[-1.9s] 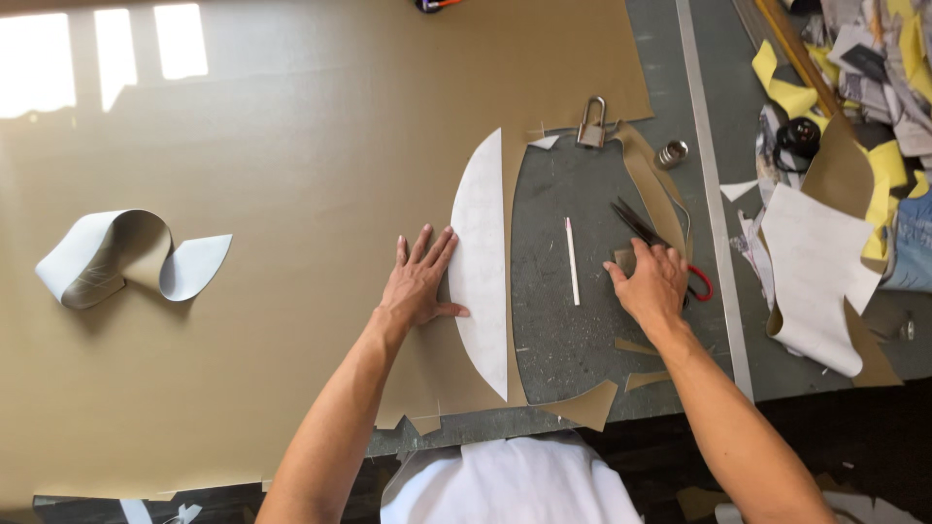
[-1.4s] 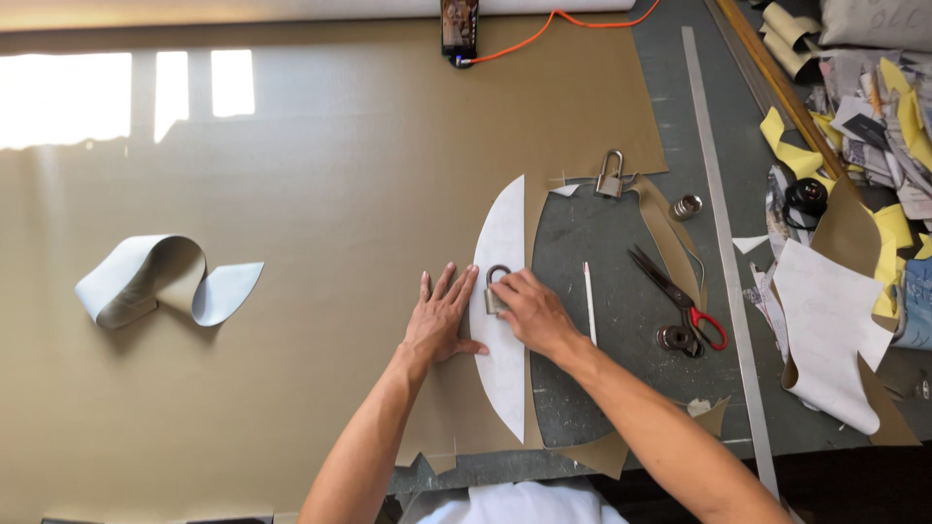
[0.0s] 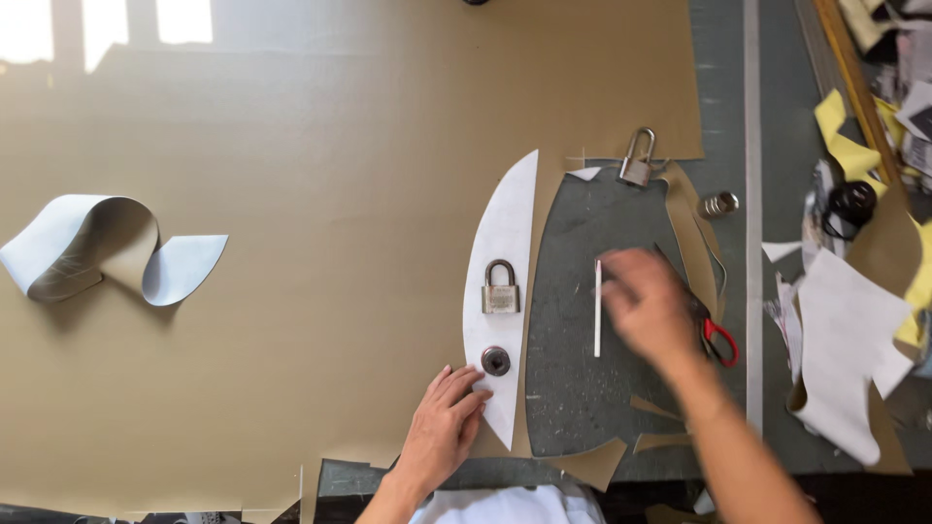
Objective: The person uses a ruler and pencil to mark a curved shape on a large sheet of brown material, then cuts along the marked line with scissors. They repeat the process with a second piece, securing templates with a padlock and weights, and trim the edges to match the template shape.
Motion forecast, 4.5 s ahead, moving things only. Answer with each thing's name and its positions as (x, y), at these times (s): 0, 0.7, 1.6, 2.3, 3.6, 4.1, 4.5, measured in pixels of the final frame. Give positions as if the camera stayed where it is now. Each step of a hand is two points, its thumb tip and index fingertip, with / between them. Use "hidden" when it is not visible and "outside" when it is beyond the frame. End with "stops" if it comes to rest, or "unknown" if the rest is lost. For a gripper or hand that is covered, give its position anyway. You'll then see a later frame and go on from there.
short dark metal socket weight: (495, 361) (496, 368) (508, 369) (512, 374) stops
shiny chrome socket weight: (718, 204) (535, 205) (525, 215) stops
red and black scissors: (703, 319) (703, 319) (710, 325) outside outside outside (530, 517)
left hand: (478, 411)/(487, 393) (511, 368)/(496, 340) (520, 382)/(512, 347) (507, 405)/(518, 359) (505, 422)/(514, 363) stops
right hand: (608, 293)/(609, 264) (527, 222)/(524, 188) (703, 374)/(718, 345) outside outside outside outside

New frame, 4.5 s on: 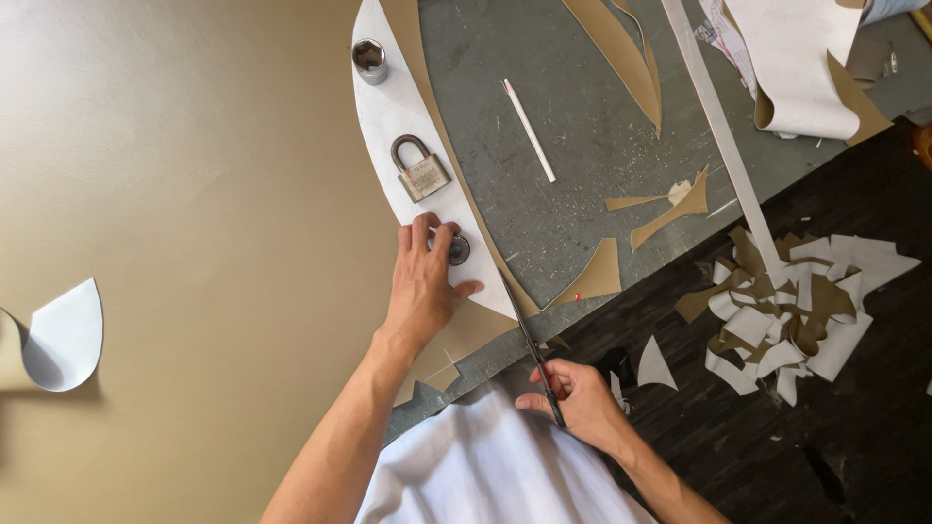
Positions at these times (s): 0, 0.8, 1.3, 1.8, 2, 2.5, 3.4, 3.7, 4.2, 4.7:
red and black scissors: (537, 358) (534, 340) (528, 317) (517, 297) (517, 295) (514, 286) (509, 279) (501, 257) (489, 231) (473, 203)
left hand: (475, 289)/(456, 230) (470, 287)/(465, 232) (473, 286)/(463, 234) (472, 288)/(462, 237) (472, 287)/(461, 236) (432, 272)/(447, 223) (437, 227)/(440, 178) stops
right hand: (518, 405)/(534, 387) (513, 385)/(533, 373) (507, 366)/(526, 357) (501, 350)/(511, 341) (498, 346)/(511, 339) (498, 339)/(510, 333) (492, 326)/(507, 324) (485, 306)/(503, 306) (475, 284)/(489, 280) (465, 260)/(481, 258)

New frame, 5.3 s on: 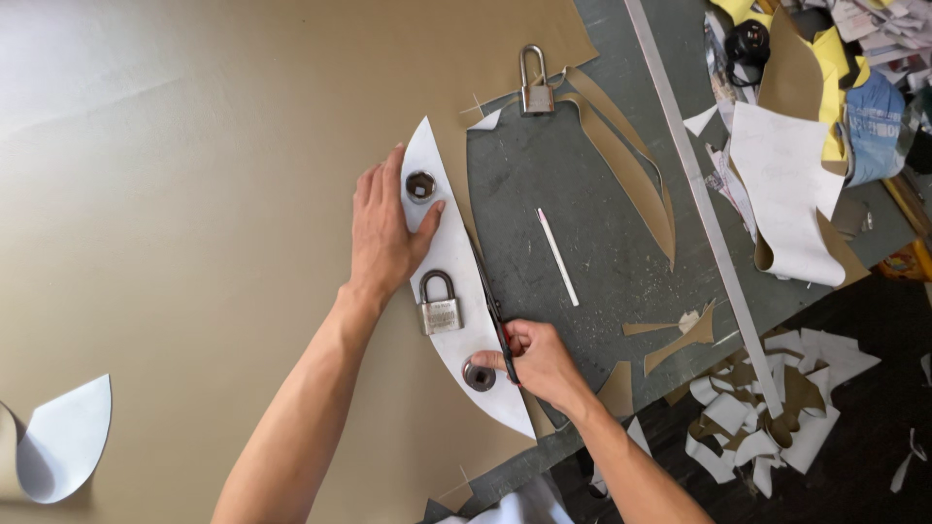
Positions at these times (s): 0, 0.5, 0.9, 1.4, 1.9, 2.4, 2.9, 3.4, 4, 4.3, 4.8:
short-shackle brass padlock: (440, 307) (440, 307) (440, 307) (440, 307) (440, 307) (440, 307) (440, 307) (440, 307) (443, 313) (470, 292) (480, 309)
shiny chrome socket weight: (419, 186) (423, 185) (425, 185) (424, 186) (424, 183) (423, 184) (421, 183) (436, 151) (436, 168) stops
red and black scissors: (494, 309) (490, 288) (490, 280) (481, 255) (473, 231) (466, 210) (459, 192) (548, 340) (585, 377) (587, 415) (607, 459)
long thin brown offcut strip: hidden hidden hidden hidden hidden hidden hidden (525, 242) (556, 282) (567, 295) (567, 295)
left hand: (441, 208)/(401, 147) (439, 189)/(424, 161) (437, 189)/(422, 161) (436, 190)/(420, 160) (436, 188)/(419, 158) (436, 192)/(420, 159) (435, 196)/(419, 160) (432, 175)/(426, 119) (449, 331)/(441, 289) (452, 314)/(464, 279) (498, 409)/(493, 361)
right hand: (476, 363)/(491, 353) (473, 339)/(485, 333) (471, 326)/(482, 322) (462, 301)/(473, 295) (452, 275)/(465, 272) (445, 252)/(459, 250) (439, 234)/(456, 237) (526, 383)/(532, 383) (577, 425)/(582, 415) (598, 468)/(601, 452) (646, 517)/(634, 490)

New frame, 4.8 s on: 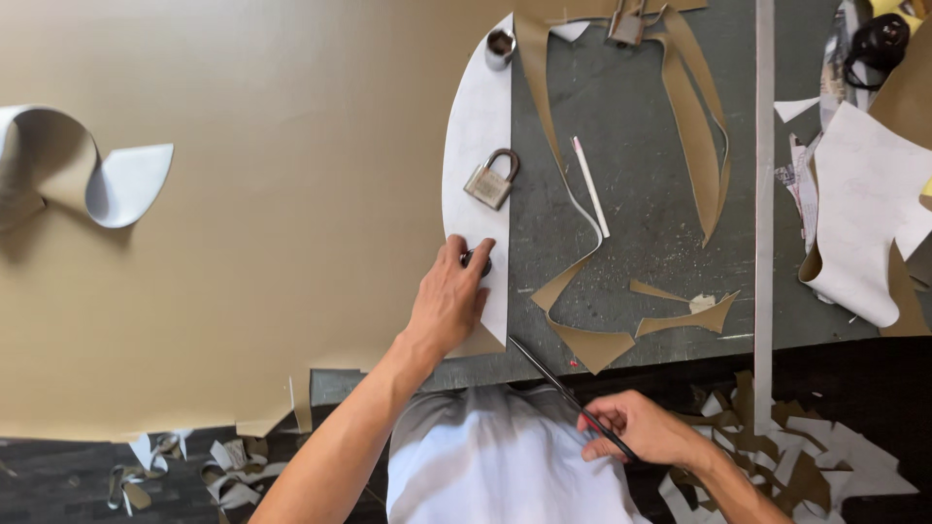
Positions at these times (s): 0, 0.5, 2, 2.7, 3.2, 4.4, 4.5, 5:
short dark metal socket weight: (475, 262) (499, 272) (502, 275) hidden hidden hidden hidden hidden
red and black scissors: (569, 397) (555, 401) (539, 399) (536, 410) (522, 414) (485, 326) (483, 317) (488, 304)
left hand: (479, 294)/(489, 243) (491, 317)/(502, 258) (492, 319)/(501, 254) (512, 302)/(495, 263) (519, 305)/(501, 266) (519, 305)/(522, 268) (516, 305)/(520, 266) (507, 318)/(518, 265)
right hand: (585, 459)/(586, 437) (560, 464)/(569, 439) (534, 455)/(549, 434) (514, 441)/(532, 427) (491, 428)/(512, 426) (461, 390)/(483, 399) (463, 384)/(485, 395) (468, 384)/(492, 385)

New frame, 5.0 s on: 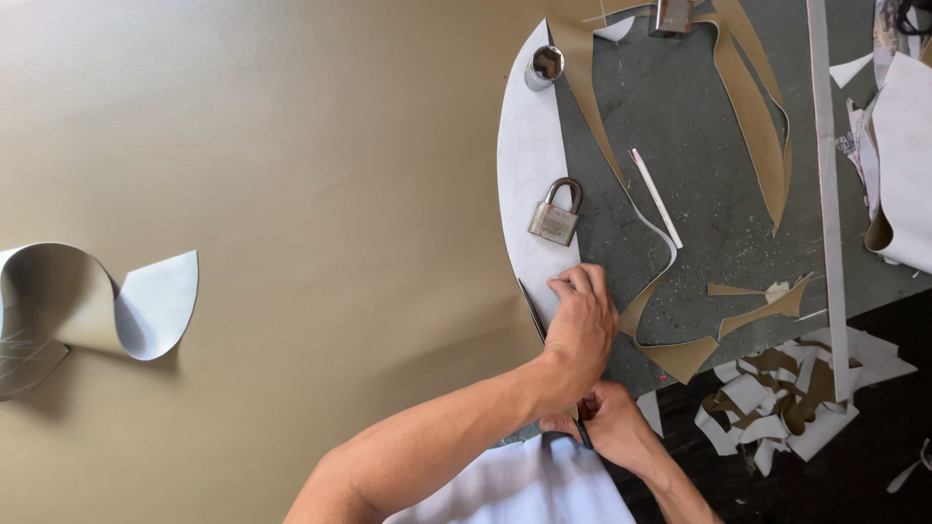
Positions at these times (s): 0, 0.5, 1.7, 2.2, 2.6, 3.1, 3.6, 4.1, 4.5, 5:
red and black scissors: (542, 335) (542, 333) (533, 329) (524, 310) (528, 304) (522, 295) (509, 274) (505, 256) (504, 197) (493, 208)
left hand: (574, 355)/(574, 297) (586, 346)/(578, 294) (609, 352)/(575, 298) (627, 331)/(583, 305) (631, 332)/(584, 308) (640, 328)/(586, 311) (648, 318)/(586, 317) (643, 252)/(616, 215) (569, 121)/(552, 99) (579, 128)/(562, 103)
right hand: (543, 423)/(563, 417) (544, 420)/(556, 412) (540, 400)/(552, 408) (531, 378)/(535, 373) (537, 370)/(538, 369) (534, 354)/(532, 339) (501, 333)/(496, 318) (486, 312)/(495, 299) (488, 306)/(492, 296) (461, 258)/(474, 262)

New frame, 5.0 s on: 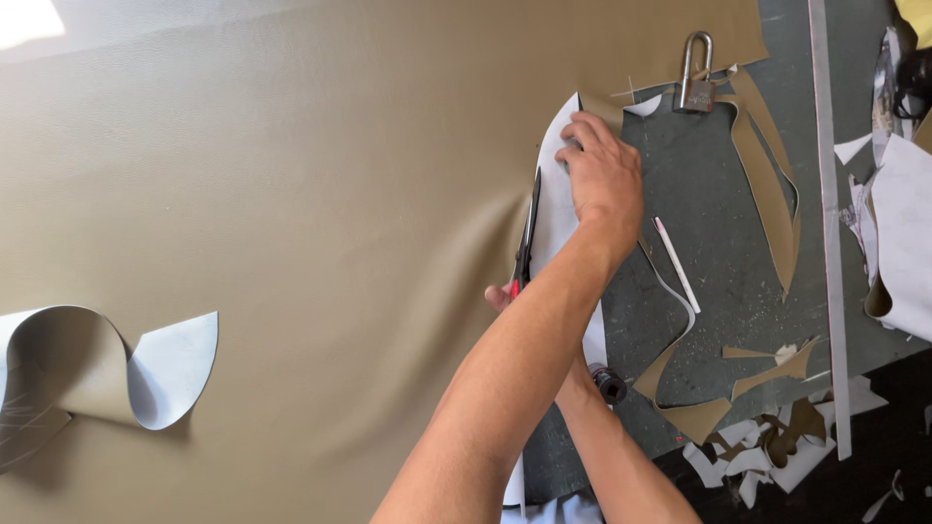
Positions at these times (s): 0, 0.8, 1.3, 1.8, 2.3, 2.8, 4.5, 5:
red and black scissors: (524, 252) (521, 228) (524, 197) (521, 175) (520, 162) (525, 142) hidden (647, 227)
left hand: (611, 168)/(593, 140) (606, 169)/(588, 141) (608, 170)/(591, 143) (609, 170)/(594, 145) (606, 174)/(594, 148) (603, 166)/(589, 142) outside (410, 486)/(392, 485)
right hand: (491, 304)/(501, 305) (483, 248)/(498, 271) (485, 216)/(493, 243) (483, 193)/(488, 222) (483, 169)/(487, 200) (487, 144)/(485, 177) unknown

